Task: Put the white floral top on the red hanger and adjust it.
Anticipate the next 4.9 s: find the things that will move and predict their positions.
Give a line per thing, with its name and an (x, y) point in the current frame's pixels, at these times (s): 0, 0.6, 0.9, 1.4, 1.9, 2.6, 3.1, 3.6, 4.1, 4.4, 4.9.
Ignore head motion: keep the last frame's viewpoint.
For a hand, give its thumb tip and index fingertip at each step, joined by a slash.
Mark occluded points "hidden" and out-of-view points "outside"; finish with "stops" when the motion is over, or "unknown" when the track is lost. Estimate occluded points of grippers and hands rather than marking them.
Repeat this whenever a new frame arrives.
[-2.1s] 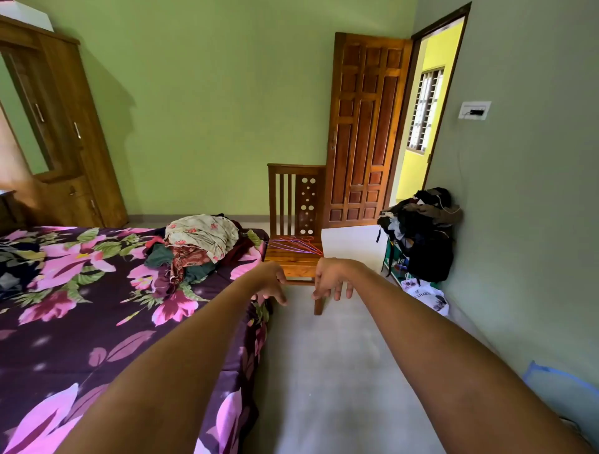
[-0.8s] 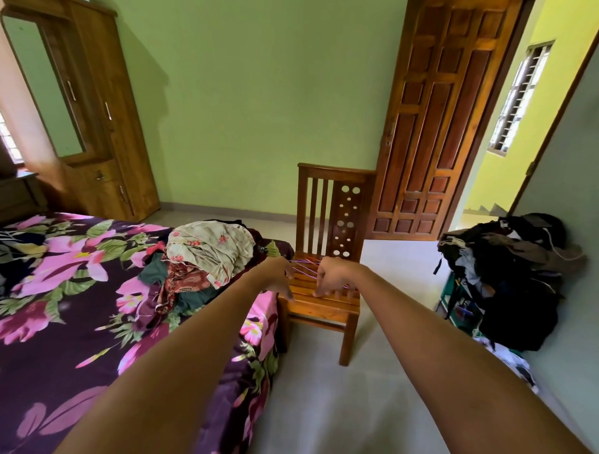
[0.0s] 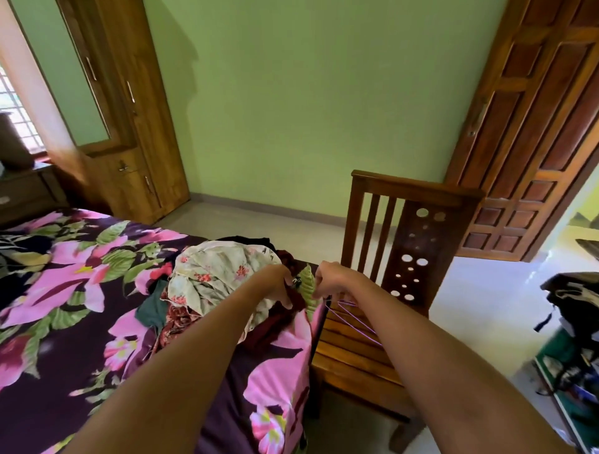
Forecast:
white floral top: (220, 278) (220, 278) (220, 278) (220, 278) (229, 282) (231, 276) (238, 253) (267, 240) (265, 258) (280, 251) (292, 239)
left hand: (290, 302)/(290, 279) (298, 239)/(294, 228) (280, 244)/(276, 235) (240, 268)/(237, 260) (226, 273)/(217, 273) (219, 250)/(219, 253) (229, 185)/(230, 183) (273, 216)/(266, 212) (282, 185)/(276, 190) (292, 203)/(284, 191) (281, 174)/(283, 180)
right hand: (313, 294)/(320, 289) (309, 230)/(313, 229) (295, 234)/(299, 233) (260, 257)/(264, 253) (242, 269)/(250, 260) (246, 242)/(247, 247) (238, 192)/(247, 191) (280, 157)/(277, 158) (273, 205)/(273, 200) (294, 176)/(293, 188) (297, 181)/(303, 181)

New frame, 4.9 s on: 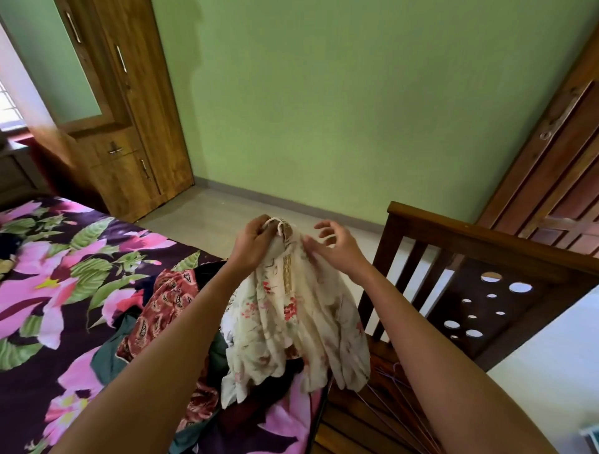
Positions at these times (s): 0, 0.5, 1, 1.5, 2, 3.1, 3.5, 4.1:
white floral top: (290, 314) (292, 332) (296, 323) (312, 318) (358, 314) (305, 381) (307, 398) (343, 393)
red plastic hanger: (407, 398) (407, 398) (407, 398) (407, 398) (407, 398) (407, 398) (407, 398) (422, 409)
left hand: (277, 222)/(278, 234) (309, 248)/(306, 243) (308, 228)/(304, 244) (289, 265)/(280, 267) (320, 230)/(308, 225) (302, 313)/(305, 311) (309, 331)/(316, 333) (346, 327)/(349, 335)
right hand: (302, 238)/(312, 232) (306, 221)/(307, 234) (319, 247)/(327, 217) (372, 218)/(372, 221) (425, 239)/(431, 241) (350, 322)/(355, 324) (344, 350)/(351, 351) (404, 382)/(409, 372)

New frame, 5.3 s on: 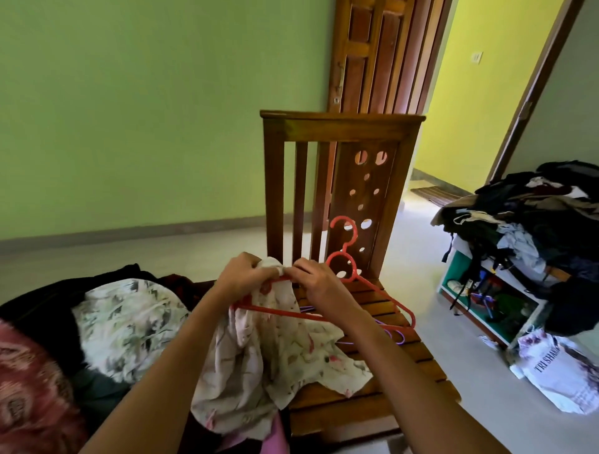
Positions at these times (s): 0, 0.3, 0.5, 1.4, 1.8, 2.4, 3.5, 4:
white floral top: (267, 351) (251, 370) (242, 378) (247, 360) (229, 358) (230, 362) (270, 359) (273, 342)
red plastic hanger: (332, 286) (313, 293) (311, 287) (288, 296) (268, 286) (270, 275) (264, 297) (247, 255)
left hand: (278, 268)/(269, 282) (265, 276)/(251, 286) (250, 273)/(238, 281) (265, 257)/(258, 234) (248, 248)/(250, 242) (247, 245)/(257, 239) (260, 269)/(244, 264) (231, 229)/(219, 236)
right hand: (298, 276)/(283, 270) (303, 271)/(313, 260) (319, 267)/(333, 260) (307, 258)/(312, 276) (301, 255)/(294, 269) (256, 322)/(256, 319) (345, 250)/(351, 250) (346, 204)/(345, 203)

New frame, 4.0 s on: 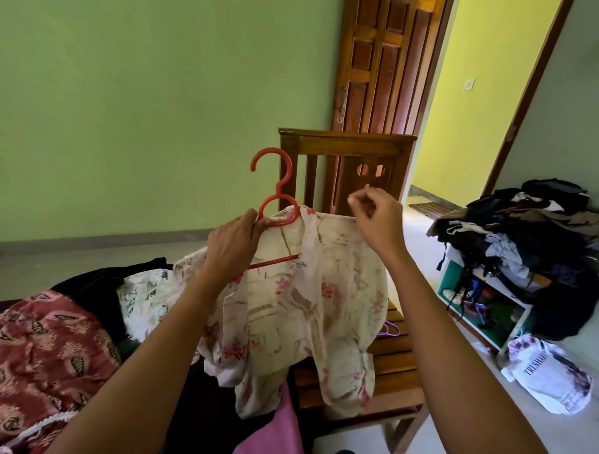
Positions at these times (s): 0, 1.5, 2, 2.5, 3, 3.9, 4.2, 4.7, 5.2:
white floral top: (295, 304) (280, 273) (282, 278) (284, 280) (289, 294) (319, 283) (315, 289) (300, 277) (289, 279)
red plastic hanger: (281, 232) (270, 156) (281, 171) (271, 177) (292, 187) (341, 174) (327, 183) (302, 163) (294, 157)
left hand: (265, 216)/(253, 223) (244, 129)/(235, 148) (263, 150)/(251, 168) (250, 156)/(243, 172) (279, 166)/(266, 173) (259, 183)/(250, 188) (278, 182)/(274, 167) (255, 156)/(256, 161) (233, 142)/(234, 146)
right hand: (352, 200)/(351, 200) (337, 188)/(370, 145) (300, 190)/(295, 188) (375, 170)/(385, 159) (310, 174)/(311, 163) (360, 155)/(367, 147) (338, 161)/(358, 142) (347, 162)/(349, 145) (350, 158)/(345, 142)

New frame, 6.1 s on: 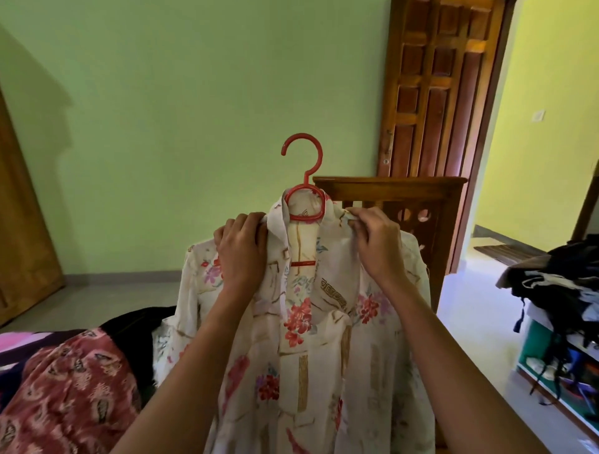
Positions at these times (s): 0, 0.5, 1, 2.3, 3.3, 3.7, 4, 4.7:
white floral top: (304, 332) (326, 261) (264, 132) hidden hidden hidden hidden hidden
red plastic hanger: (304, 225) (299, 195) (195, 113) hidden hidden hidden hidden hidden
left hand: (261, 221)/(260, 220) (268, 184)/(264, 189) (138, 67)/(128, 83) unknown
right hand: (355, 220)/(349, 207) (343, 178)/(337, 170) (273, 70)/(257, 71) unknown

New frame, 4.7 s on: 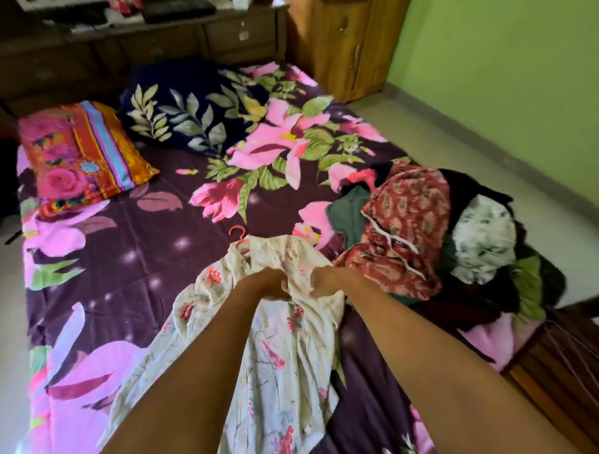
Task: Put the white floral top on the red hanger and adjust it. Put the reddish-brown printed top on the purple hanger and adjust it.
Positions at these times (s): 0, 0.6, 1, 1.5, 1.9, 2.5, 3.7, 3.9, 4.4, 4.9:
purple hanger: hidden outside outside outside outside outside (533, 289) (489, 267) (468, 272) (458, 269)
left hand: (292, 294)/(287, 286) (451, 369)/(434, 359) outside/(591, 379) outside outside (597, 377)/(586, 376) (509, 275)/(520, 282) (464, 255)/(460, 257) (408, 244)/(406, 246) (408, 243)/(391, 256)
right hand: (313, 296)/(321, 291) (497, 379)/(500, 380) outside outside outside outside (560, 263)/(527, 262) (512, 242)/(484, 246) (464, 249)/(461, 255) (456, 250)/(453, 257)

